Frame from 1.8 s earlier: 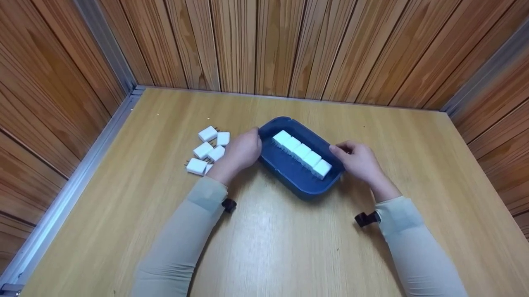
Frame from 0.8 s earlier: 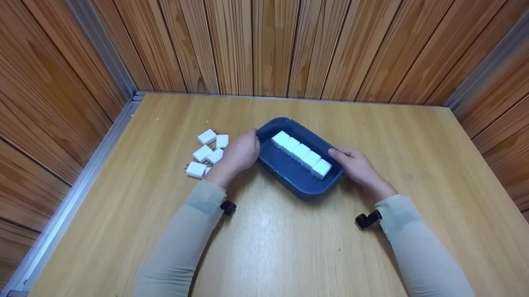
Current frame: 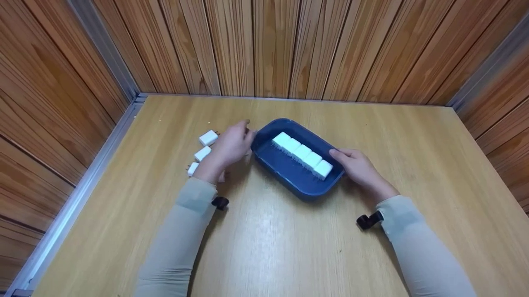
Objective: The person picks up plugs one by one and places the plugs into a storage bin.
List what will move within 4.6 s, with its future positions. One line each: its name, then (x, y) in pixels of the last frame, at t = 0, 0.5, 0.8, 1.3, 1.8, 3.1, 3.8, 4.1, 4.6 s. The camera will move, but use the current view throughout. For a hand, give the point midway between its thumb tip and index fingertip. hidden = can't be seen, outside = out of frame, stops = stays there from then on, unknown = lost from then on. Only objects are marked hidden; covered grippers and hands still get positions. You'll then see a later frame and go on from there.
white charger plug: (208, 138) (208, 138) (208, 138) (208, 138) (214, 137) (215, 136) (222, 127) (229, 125) (242, 125)
left hand: (256, 126) (226, 114) (219, 119) (218, 128) (220, 136) (218, 136) (225, 128) (232, 126) (246, 124)

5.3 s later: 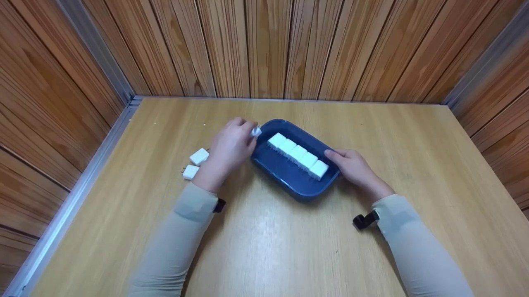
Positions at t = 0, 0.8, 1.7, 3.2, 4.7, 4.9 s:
white charger plug: (256, 132) (268, 142) (272, 149) hidden hidden (263, 153)
left hand: (261, 132) (273, 141) (275, 149) (275, 150) (277, 139) (272, 129)

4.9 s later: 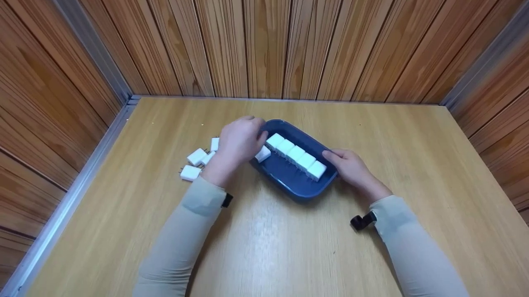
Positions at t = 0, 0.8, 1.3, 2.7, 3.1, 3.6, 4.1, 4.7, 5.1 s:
white charger plug: (197, 157) (197, 157) (197, 157) (202, 155) (203, 154) (203, 148) (208, 137) (218, 130) (224, 130)
left hand: (270, 130) (226, 125) (210, 143) (208, 153) (208, 152) (208, 148) (212, 138) (225, 132) (231, 133)

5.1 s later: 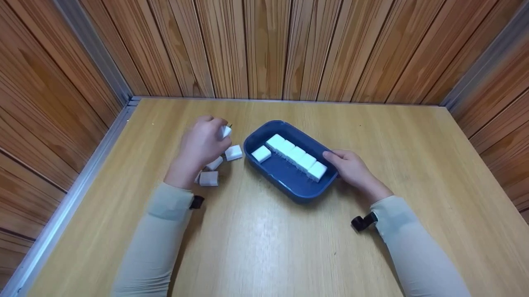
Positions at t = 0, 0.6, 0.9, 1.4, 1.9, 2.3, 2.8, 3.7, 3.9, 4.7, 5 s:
white charger plug: (225, 131) (237, 136) (243, 138) (250, 143) (259, 143) (265, 144) (271, 148) (276, 155) (276, 158) stops
left hand: (232, 133) (243, 137) (248, 139) (256, 143) (264, 143) (269, 145) (275, 150) (280, 156) stops

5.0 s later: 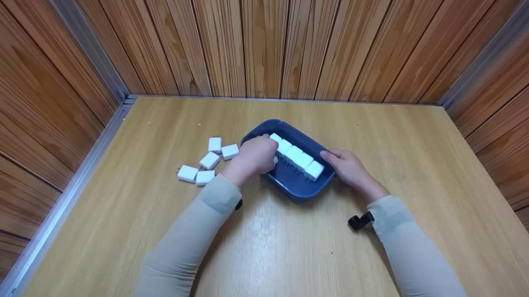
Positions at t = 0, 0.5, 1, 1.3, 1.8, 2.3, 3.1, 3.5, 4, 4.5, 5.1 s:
left hand: (279, 157) (279, 157) (278, 156) (276, 154) (265, 134) (233, 128) (222, 141) (222, 142) (223, 144) (222, 145) (222, 141)

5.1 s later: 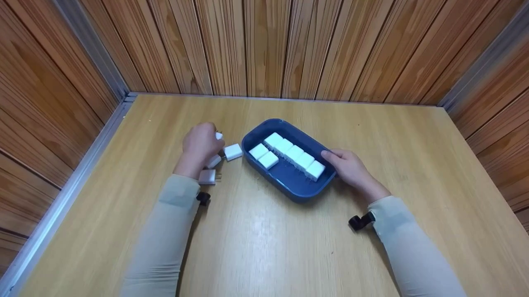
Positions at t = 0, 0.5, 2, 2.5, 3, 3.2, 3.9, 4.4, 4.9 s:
white charger plug: (218, 136) (223, 128) (252, 130) (263, 138) (271, 144) (275, 147) (281, 157) (282, 160) (283, 162)
left hand: (223, 139) (229, 129) (258, 130) (269, 138) (277, 143) (280, 146) (286, 157) (286, 160) (287, 163)

